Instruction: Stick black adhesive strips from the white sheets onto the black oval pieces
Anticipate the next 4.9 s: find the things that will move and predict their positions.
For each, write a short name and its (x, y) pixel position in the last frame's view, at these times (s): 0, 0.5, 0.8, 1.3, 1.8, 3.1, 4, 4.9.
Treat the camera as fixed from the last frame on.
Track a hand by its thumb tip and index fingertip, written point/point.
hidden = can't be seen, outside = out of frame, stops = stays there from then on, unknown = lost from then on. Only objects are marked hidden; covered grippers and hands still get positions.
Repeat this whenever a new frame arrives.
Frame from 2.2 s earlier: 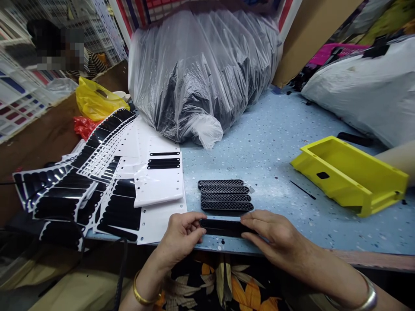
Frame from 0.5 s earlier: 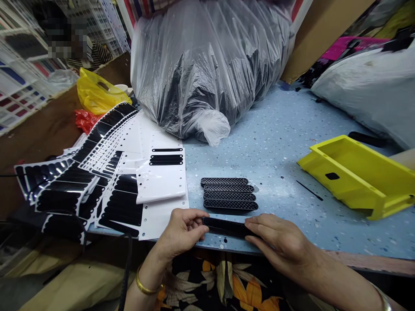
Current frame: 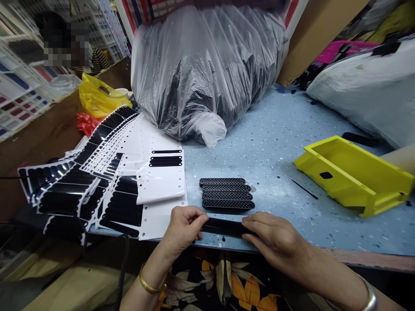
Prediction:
folded white backing sheet: (161, 177) (161, 177) (161, 177) (161, 177) (161, 177) (161, 177) (161, 177) (157, 215)
black adhesive strip: (224, 225) (225, 228) (226, 227) (228, 228) (230, 229) (243, 232) (231, 226) (231, 226)
black oval piece: (224, 232) (224, 232) (224, 232) (224, 232) (224, 232) (242, 237) (231, 229) (231, 229)
black adhesive strip: (165, 165) (165, 165) (165, 165) (165, 165) (165, 165) (165, 165) (165, 165) (160, 200)
black adhesive strip: (165, 162) (165, 162) (165, 162) (165, 162) (165, 162) (165, 162) (165, 162) (158, 195)
left hand: (209, 217)/(207, 223) (208, 217)/(208, 223) (208, 216)/(207, 224) (210, 218)/(207, 224) (211, 218)/(207, 225) (218, 247)/(234, 235) (156, 205)/(161, 192) (125, 216)/(136, 217)
right hand: (248, 232)/(238, 233) (246, 234)/(240, 230) (253, 235)/(239, 224) (261, 239)/(245, 223) (263, 240)/(247, 224) (258, 223)/(260, 240) (264, 224)/(259, 231) (166, 250)/(147, 251)

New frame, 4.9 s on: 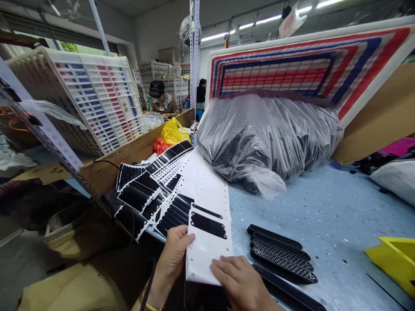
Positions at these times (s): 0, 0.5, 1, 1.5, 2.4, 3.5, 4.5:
folded white backing sheet: (209, 244) (216, 266) (200, 217) stops
black adhesive strip: (208, 231) (244, 227) (286, 222) (278, 268) (301, 283) (284, 277) (275, 275)
black adhesive strip: (208, 225) (206, 211) (204, 200) (208, 202) stops
left hand: (197, 232)/(197, 237) (220, 239)/(227, 247) (197, 200)/(194, 196) (268, 243)/(257, 242) (258, 287)/(266, 281) (255, 262)/(259, 257) (257, 264)/(259, 258)
right hand: (226, 283)/(211, 273) (210, 229)/(208, 228) (314, 225)/(294, 220) (346, 284)/(330, 265) (323, 290)/(319, 291) (310, 282)/(300, 276) (299, 281)/(290, 274)

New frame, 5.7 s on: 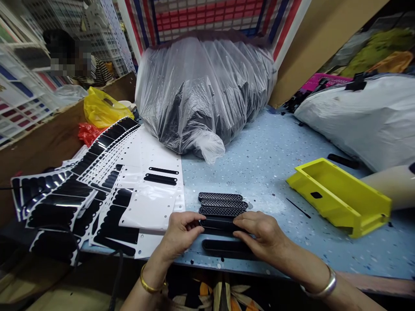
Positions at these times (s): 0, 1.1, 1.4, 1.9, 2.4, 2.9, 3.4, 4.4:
left hand: (202, 228)/(207, 219) (202, 228)/(206, 220) (202, 229)/(206, 220) (203, 228)/(205, 220) (203, 228)/(206, 220) (202, 229)/(205, 221) (203, 219)/(204, 223) (203, 215)/(202, 224)

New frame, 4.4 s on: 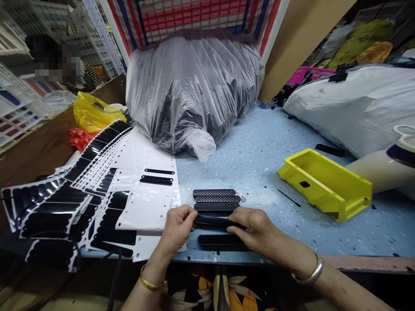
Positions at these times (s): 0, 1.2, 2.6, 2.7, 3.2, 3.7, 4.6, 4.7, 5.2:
black adhesive strip: (216, 220) (218, 222) (221, 219) (222, 220) (219, 222) (221, 224) (225, 234) (223, 236) (218, 229)
black oval piece: (216, 225) (216, 225) (216, 225) (216, 225) (220, 225) (221, 225) (223, 237) (222, 239) (217, 231)
left hand: (197, 211)/(197, 221) (199, 214)/(197, 223) (198, 215)/(197, 224) (199, 216)/(196, 225) (202, 223)/(199, 230) (201, 220)/(198, 228) (202, 215)/(204, 228) (197, 217)/(201, 227) (131, 217)/(137, 205)
right hand: (230, 226)/(228, 230) (238, 227)/(222, 221) (239, 220)/(236, 215) (243, 219)/(243, 217) (223, 217)/(239, 219) (239, 206)/(252, 228) (240, 216)/(249, 235) (245, 216)/(249, 230) (229, 231)/(217, 221)

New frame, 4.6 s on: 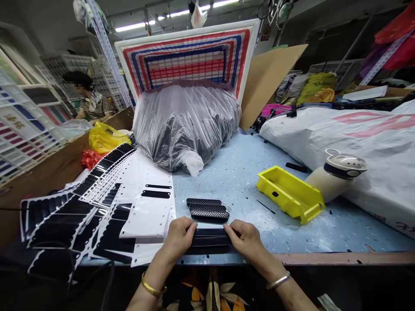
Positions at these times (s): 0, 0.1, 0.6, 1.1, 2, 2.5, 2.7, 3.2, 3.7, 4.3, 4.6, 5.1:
folded white backing sheet: (149, 213) (149, 213) (150, 214) (160, 217) (153, 234) (161, 254) (166, 251) (151, 208) (153, 204) stops
black adhesive strip: (210, 232) (209, 234) (205, 230) (211, 226) (211, 226) (211, 226) (211, 226) (211, 226) (211, 226) (211, 226) (214, 225) (212, 234)
black oval piece: (210, 238) (209, 239) (205, 233) (211, 229) (211, 229) (211, 229) (211, 229) (211, 229) (211, 229) (211, 229) (214, 228) (212, 236)
black adhesive strip: (156, 196) (156, 196) (157, 198) (163, 199) (160, 213) (180, 205) (189, 202) (210, 194) (203, 218) (214, 213) (232, 212) (231, 216)
left hand: (194, 221)/(195, 234) (189, 222)/(193, 232) (133, 223)/(139, 214) (142, 221)/(141, 208) (137, 212)/(137, 215) (151, 223)/(151, 227) (155, 222)/(156, 227) (140, 192)/(136, 185) (183, 205)/(180, 205) (191, 207)/(190, 207) (197, 223)/(200, 219) (190, 219)/(192, 215)
right hand: (224, 221)/(233, 239) (228, 221)/(233, 235) (217, 236)/(206, 227) unknown

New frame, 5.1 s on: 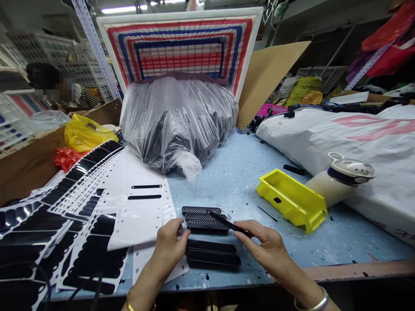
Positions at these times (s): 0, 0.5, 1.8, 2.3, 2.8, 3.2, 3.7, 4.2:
black adhesive strip: (230, 225) (210, 230) (204, 227) stops
right hand: (235, 232)/(231, 229) (226, 233)/(221, 231) (217, 226)/(212, 226) (218, 227)/(212, 229) (219, 230)/(214, 234) (219, 231)/(214, 234) (218, 231)/(213, 227) (221, 230)/(212, 225)

